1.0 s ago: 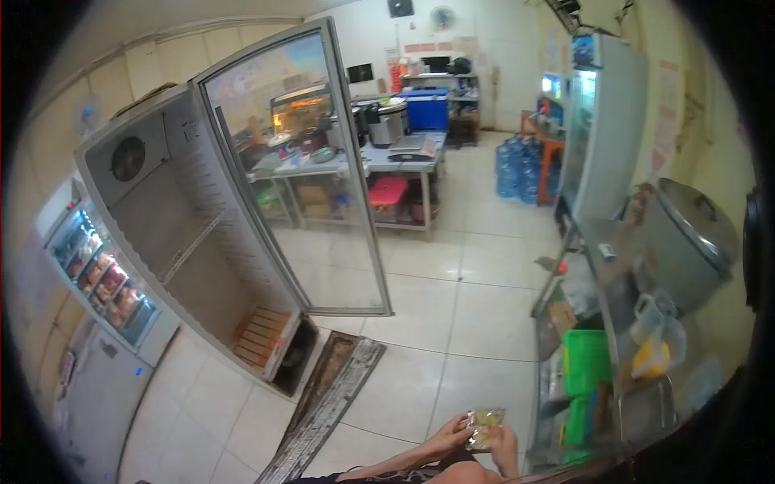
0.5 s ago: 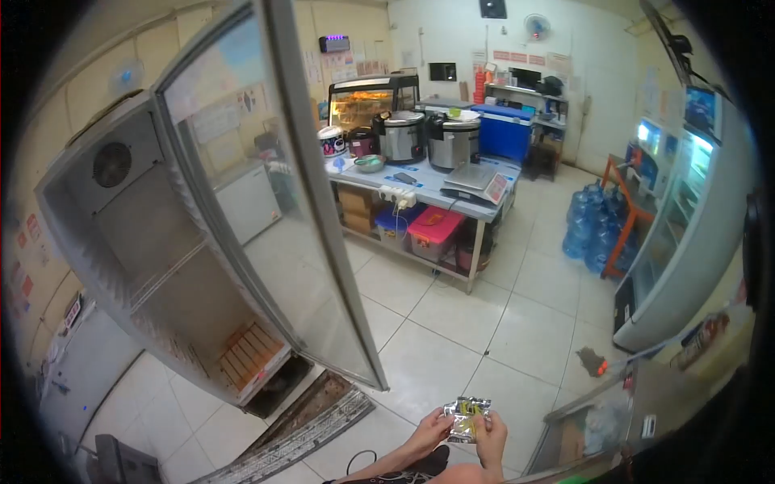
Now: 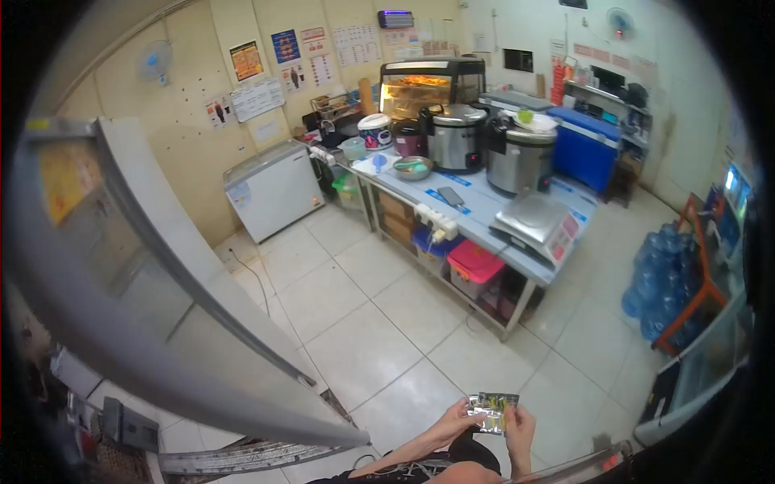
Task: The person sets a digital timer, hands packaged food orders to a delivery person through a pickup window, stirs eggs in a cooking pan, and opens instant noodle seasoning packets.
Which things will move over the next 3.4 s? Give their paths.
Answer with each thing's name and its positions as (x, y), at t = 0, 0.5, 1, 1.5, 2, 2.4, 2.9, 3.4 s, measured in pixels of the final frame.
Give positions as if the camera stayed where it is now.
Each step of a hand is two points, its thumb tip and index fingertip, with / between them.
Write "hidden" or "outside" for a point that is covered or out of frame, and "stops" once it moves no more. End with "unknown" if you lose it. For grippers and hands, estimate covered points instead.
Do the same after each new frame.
silver foil seasoning packet: (483, 411) (446, 276) (418, 220) (385, 194) (365, 202) hidden hidden hidden
silver foil seasoning packet: (498, 413) (481, 251) (440, 204) (391, 191) (372, 200) (381, 295) (407, 432) outside
left hand: (485, 414)/(483, 403) (444, 278)/(444, 275) (418, 219)/(416, 220) (387, 195)/(384, 195) (370, 202)/(365, 203) (387, 295)/(377, 300) (410, 431)/(403, 437) outside
right hand: (508, 412)/(503, 415) (488, 244)/(486, 250) (443, 199)/(445, 204) (393, 186)/(396, 189) (369, 195)/(367, 198) (387, 288)/(370, 295) (407, 428)/(406, 420) outside

